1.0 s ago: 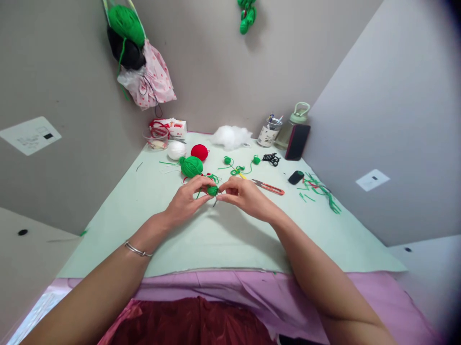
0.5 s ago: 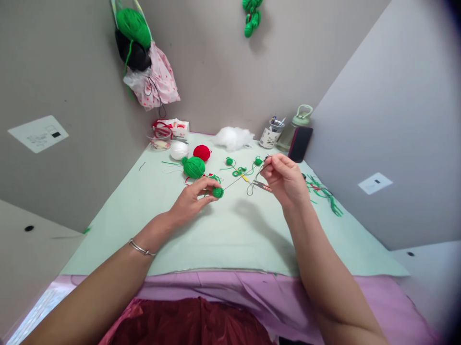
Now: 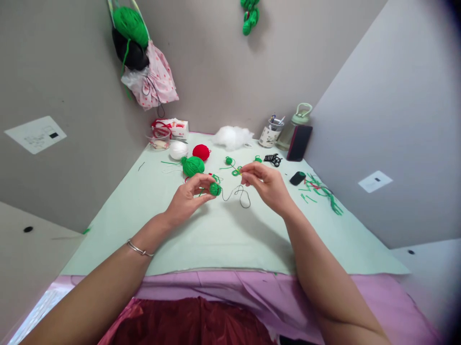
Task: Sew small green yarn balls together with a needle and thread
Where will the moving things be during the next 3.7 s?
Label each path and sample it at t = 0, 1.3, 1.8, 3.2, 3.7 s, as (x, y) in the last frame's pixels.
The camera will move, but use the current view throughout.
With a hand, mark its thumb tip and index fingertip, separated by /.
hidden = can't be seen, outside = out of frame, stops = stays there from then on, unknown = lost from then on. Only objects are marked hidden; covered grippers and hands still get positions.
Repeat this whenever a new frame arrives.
sewing needle with black thread: (240, 172) (227, 188) (229, 190) stops
left hand: (214, 196)/(215, 184) (212, 195)/(217, 189) (217, 200)/(220, 192) stops
right hand: (245, 174)/(241, 174) (237, 185)/(231, 193) (236, 187)/(231, 193) (231, 189)/(229, 191) (229, 192)/(227, 195)

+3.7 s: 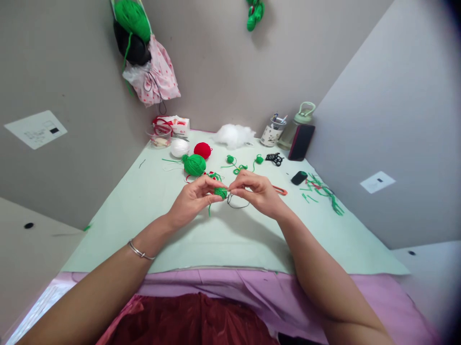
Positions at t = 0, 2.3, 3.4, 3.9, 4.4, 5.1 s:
small green crocheted ball: (221, 193) (200, 174) (215, 185) (217, 184) (219, 185) (212, 181)
left hand: (223, 198)/(224, 189) (205, 181)/(196, 171) (219, 189)/(220, 182) (218, 190)/(219, 178) (222, 193)/(219, 180) (216, 188)/(212, 177)

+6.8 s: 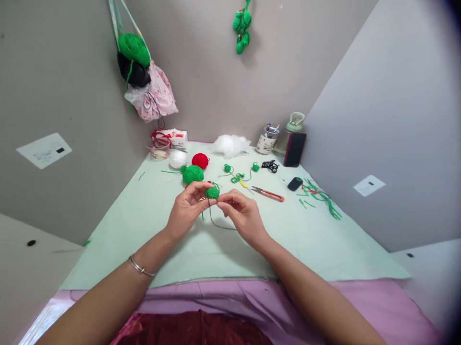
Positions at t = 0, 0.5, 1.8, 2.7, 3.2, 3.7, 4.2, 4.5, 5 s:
sewing needle with black thread: (216, 201) (220, 198) (362, 153) (235, 182) (236, 189) (219, 199) stops
left hand: (216, 200)/(211, 189) (218, 201)/(213, 193) (207, 204)/(210, 195) (213, 199)/(213, 188) (208, 192)/(210, 181) (211, 197)/(210, 185) stops
right hand: (217, 203)/(218, 206) (221, 199)/(223, 202) (353, 132)/(350, 141) (236, 182)/(229, 186) (234, 190)/(232, 191) (220, 200)/(219, 204) (223, 199)/(219, 199) (223, 199)/(219, 200) (221, 202)/(217, 204)

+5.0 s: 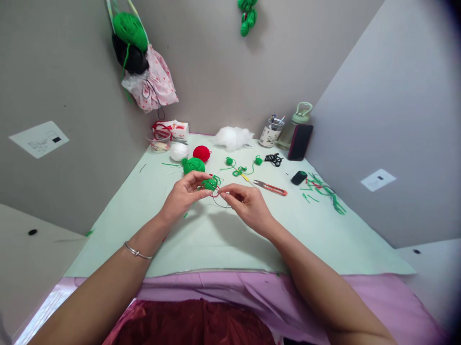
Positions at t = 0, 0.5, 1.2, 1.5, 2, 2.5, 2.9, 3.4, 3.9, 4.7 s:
small green crocheted ball: (210, 184) (209, 185) (215, 191) stops
sewing needle with black thread: (218, 192) (216, 193) (221, 194) (222, 190) (292, 158) (345, 132) (226, 187) (224, 187) (223, 189) (224, 194)
left hand: (213, 191)/(210, 180) (214, 193)/(207, 181) (219, 196)/(216, 185) (220, 198)/(219, 186) (216, 197)/(219, 188) (217, 196)/(222, 188) (216, 192)/(219, 183) (215, 193)/(218, 185) (215, 194)/(217, 185) (219, 200)/(216, 189)
right hand: (222, 195)/(218, 197) (220, 195)/(217, 196) (219, 193)/(224, 190) (223, 190)/(223, 192) (315, 126)/(308, 143) (365, 119)/(334, 138) (235, 185)/(229, 190) (232, 186)/(228, 191) (231, 187)/(226, 192) (223, 192)/(226, 195)

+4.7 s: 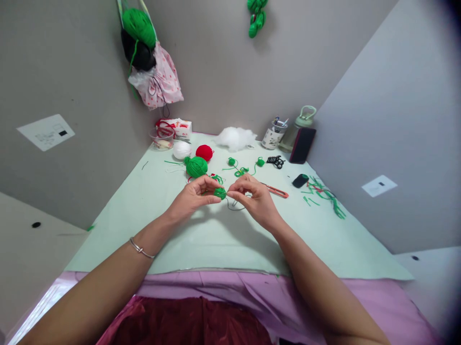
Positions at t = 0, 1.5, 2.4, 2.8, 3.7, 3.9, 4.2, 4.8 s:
small green crocheted ball: (220, 193) (222, 193) (223, 198) stops
left hand: (223, 200)/(219, 189) (227, 200)/(216, 190) (218, 190)/(217, 189) (218, 192)/(218, 191) (228, 206)/(227, 194) stops
right hand: (227, 192)/(229, 195) (224, 200)/(220, 190) (226, 202)/(228, 189) (229, 200)/(229, 188) (235, 190)/(236, 192) (237, 185)/(238, 188) stops

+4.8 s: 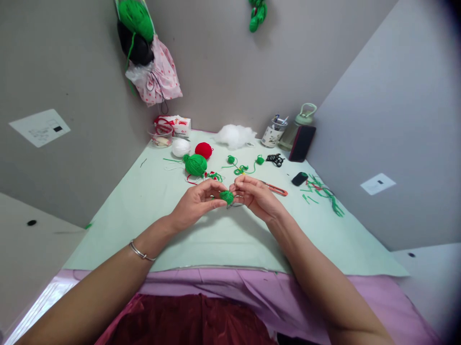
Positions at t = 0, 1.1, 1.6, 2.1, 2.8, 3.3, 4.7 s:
small green crocheted ball: (226, 196) (217, 191) (202, 176) (207, 178) (220, 186) (211, 182) (212, 181)
sewing needle with black thread: (234, 191) (221, 191) (254, 189) (313, 184) (224, 189) stops
left hand: (228, 203)/(226, 192) (225, 197)/(220, 191) (205, 181)/(198, 175) (208, 184)/(204, 175) (220, 195)/(223, 178) (214, 189)/(212, 179) (219, 186)/(212, 179)
right hand: (236, 184)/(238, 186) (227, 191)/(218, 194) unknown

